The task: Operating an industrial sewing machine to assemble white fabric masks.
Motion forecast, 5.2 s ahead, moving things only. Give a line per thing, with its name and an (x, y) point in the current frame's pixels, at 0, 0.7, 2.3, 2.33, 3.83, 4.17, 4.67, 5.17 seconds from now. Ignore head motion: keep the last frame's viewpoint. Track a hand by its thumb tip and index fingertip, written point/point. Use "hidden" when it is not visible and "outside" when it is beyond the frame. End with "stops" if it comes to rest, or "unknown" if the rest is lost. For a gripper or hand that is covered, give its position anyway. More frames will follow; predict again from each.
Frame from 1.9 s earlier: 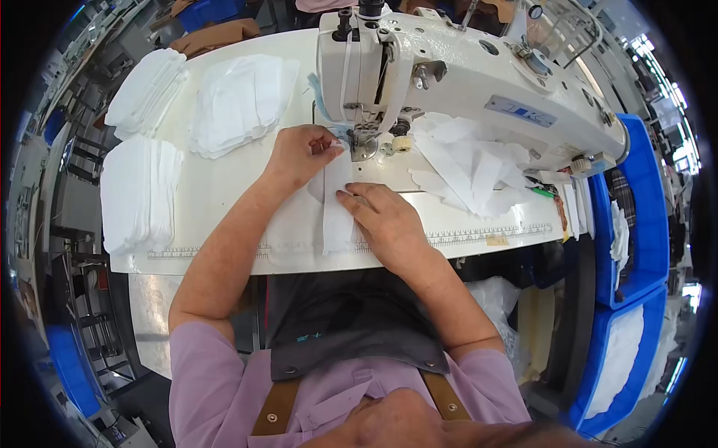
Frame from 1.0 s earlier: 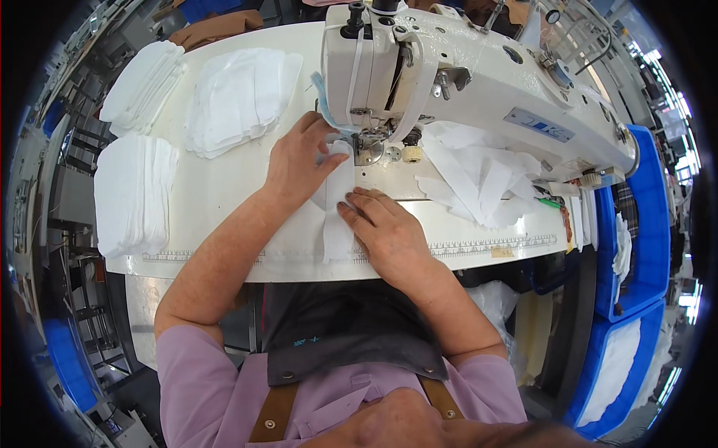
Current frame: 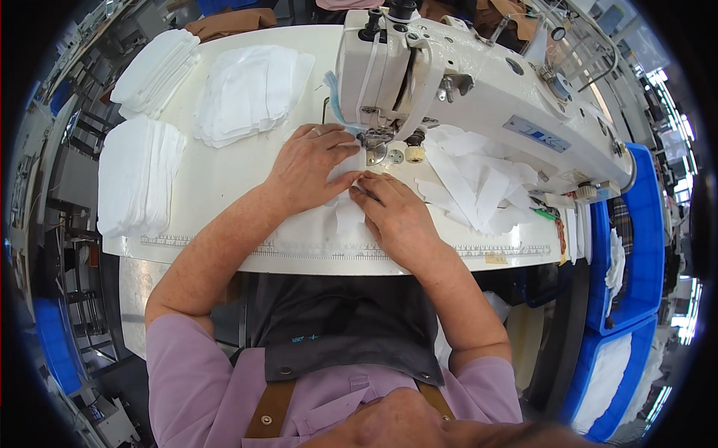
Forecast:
white mask fabric panel: (321, 196) (323, 188) (323, 127) (323, 127) (265, 79) (264, 81) (250, 88) (250, 88)
narrow white fabric strip: (350, 190) (352, 186) (346, 126) (346, 126) (291, 73) (288, 75) (275, 85) (275, 85)
white mask fabric panel: hidden hidden hidden hidden (131, 166) (131, 166) (146, 168) (145, 164)
left hand: (349, 169)/(351, 151) (342, 243)/(353, 237) (335, 106)/(319, 83) (331, 106)/(315, 87) (250, 73)/(257, 41) (243, 93)/(240, 68) (141, 179)/(139, 174) (135, 167)/(137, 166)
right hand: (369, 213)/(359, 192) (363, 282)/(367, 251) (365, 201)/(373, 171) (365, 201)/(373, 171) (376, 193)/(375, 167) (380, 188)/(377, 164) (378, 190)/(371, 179) (186, 208)/(168, 184)

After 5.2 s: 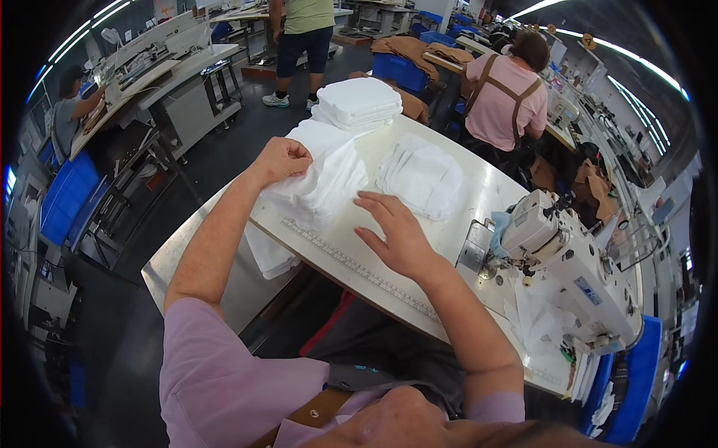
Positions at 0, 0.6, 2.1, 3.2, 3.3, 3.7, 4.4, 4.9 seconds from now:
white mask fabric panel: (315, 168) (313, 172) (432, 280) (448, 296) (449, 296) (454, 293) stops
narrow white fabric strip: hidden hidden hidden (518, 303) (517, 301) (512, 303) (487, 322) (471, 328)
narrow white fabric strip: hidden hidden hidden hidden hidden (513, 304) (491, 324) (475, 327)
left hand: (307, 164)/(307, 164) (310, 166)/(309, 165) (432, 286)/(433, 289) (438, 328)/(457, 298) (440, 328)/(459, 299) (475, 326)/(489, 302) (473, 332)/(478, 308) (464, 321)/(464, 317)
right hand: (359, 231)/(359, 205) (319, 178)/(321, 183) (446, 303)/(443, 297) (513, 315)/(525, 308) (514, 313)/(526, 306) (518, 316)/(520, 312) (477, 334)/(462, 334) (489, 336)/(478, 329)

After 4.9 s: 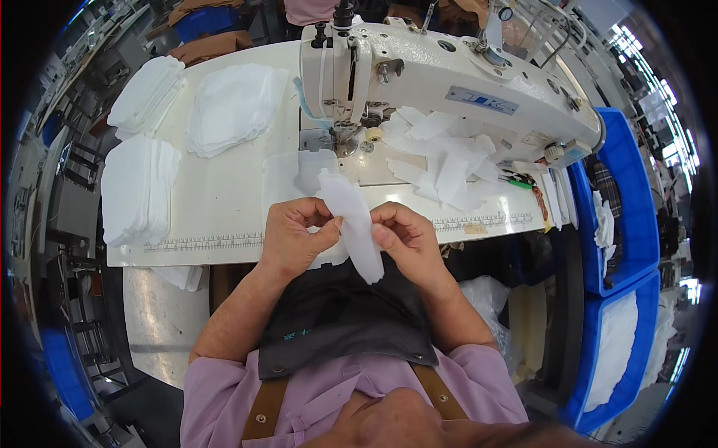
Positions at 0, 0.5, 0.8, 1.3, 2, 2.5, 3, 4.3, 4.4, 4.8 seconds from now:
narrow white fabric strip: (353, 225) (355, 231) (353, 230) (351, 230) (357, 224) (227, 202) (355, 214) (329, 205) stops
narrow white fabric strip: (358, 222) (360, 228) (362, 222) (376, 204) (384, 207) (519, 250) (412, 180) stops
left hand: (340, 222)/(341, 217) (338, 223)/(346, 217) (339, 223)/(345, 218) (328, 219)/(333, 215) (346, 236)/(342, 228) (232, 199)/(216, 180) (347, 214)/(340, 204) (323, 165)/(313, 162) stops
right hand: (377, 224)/(363, 221) (372, 226)/(362, 229) (371, 229)/(365, 227) (383, 219)/(380, 218) (396, 219)/(395, 218) (520, 219)/(511, 225) (402, 195)/(406, 189) (347, 220)/(333, 194) (348, 222)/(333, 196) (348, 227)/(336, 199)

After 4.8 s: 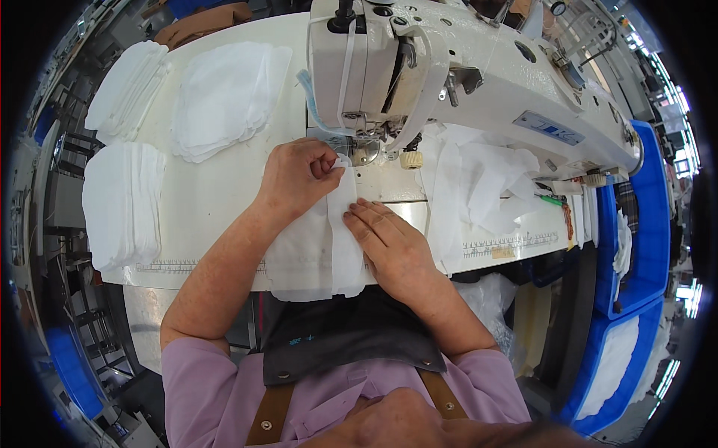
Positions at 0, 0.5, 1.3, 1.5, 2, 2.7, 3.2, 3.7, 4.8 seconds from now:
white mask fabric panel: (313, 230) (310, 230) (312, 211) (313, 209) (313, 201) (313, 199) (312, 196) (312, 194) (302, 117)
narrow white fabric strip: (344, 226) (342, 224) (349, 209) (349, 208) (347, 197) (343, 192) (343, 190) (344, 190) (324, 121)
left hand: (337, 173)/(326, 168) (336, 170)/(329, 163) (345, 173)/(350, 154) (344, 172)/(349, 154) (342, 234)/(351, 196) (333, 249)/(346, 239) (335, 251)/(350, 239) (341, 220)/(352, 189) (317, 102)/(307, 75)
right hand: (365, 247)/(352, 216) (362, 248)/(351, 217) (372, 215)/(352, 190) (367, 216)/(355, 190) (363, 221)/(356, 189) (362, 284)/(364, 254) (366, 285)/(367, 256) (366, 272)/(365, 250) (358, 197)/(365, 167)

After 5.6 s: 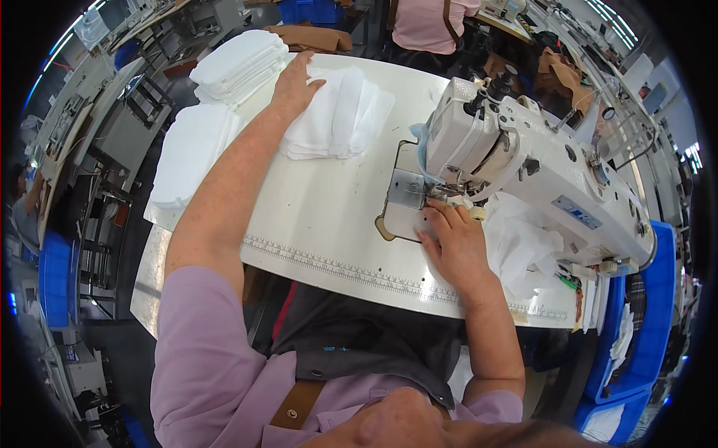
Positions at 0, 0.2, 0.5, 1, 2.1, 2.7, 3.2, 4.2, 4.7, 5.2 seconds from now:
narrow white fabric strip: (491, 258) (491, 258) (491, 258) (491, 258) (491, 258) (491, 258) (491, 258) (491, 258) (484, 266) (473, 276)
white mask fabric panel: (192, 153) (192, 153) (210, 154) (213, 157) (205, 157) (212, 155) (213, 156) (289, 200) (374, 237) (379, 238)
left hand: (330, 78)/(320, 57) (323, 95)/(318, 76) (217, 150)/(209, 139) (214, 158)/(209, 153) (209, 150)/(207, 152) (206, 148)/(207, 148) (196, 136)/(198, 139) (298, 201)/(301, 200) (376, 270)/(396, 235) (436, 306)/(460, 274)
right hand: (426, 235)/(432, 214) (432, 235)/(438, 214) (434, 236)/(434, 218) (318, 242)/(310, 220) (219, 166)/(227, 141) (222, 151)/(228, 154) (227, 152)/(235, 156) (324, 232)/(328, 205) (455, 320)/(482, 284) (450, 316)/(476, 283)

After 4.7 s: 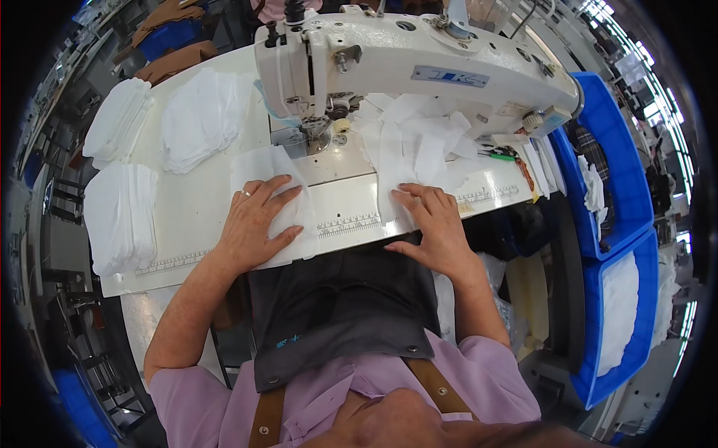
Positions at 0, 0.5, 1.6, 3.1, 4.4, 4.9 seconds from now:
narrow white fabric strip: (392, 177) (390, 192) (356, 206) (346, 220) (319, 195) (320, 196)
white mask fabric panel: (273, 205) (275, 203) (275, 203) (295, 210) stops
left hand: (295, 233)/(294, 193) (366, 237)/(370, 195) (358, 256)/(366, 244) (312, 206)/(302, 161) (313, 163)/(310, 157) (314, 163)/(309, 153)
right hand: (394, 241)/(398, 194) (387, 240)/(392, 196) (388, 242)/(387, 196) (365, 234)/(346, 220) (341, 228)/(317, 200) (340, 229)/(320, 202)

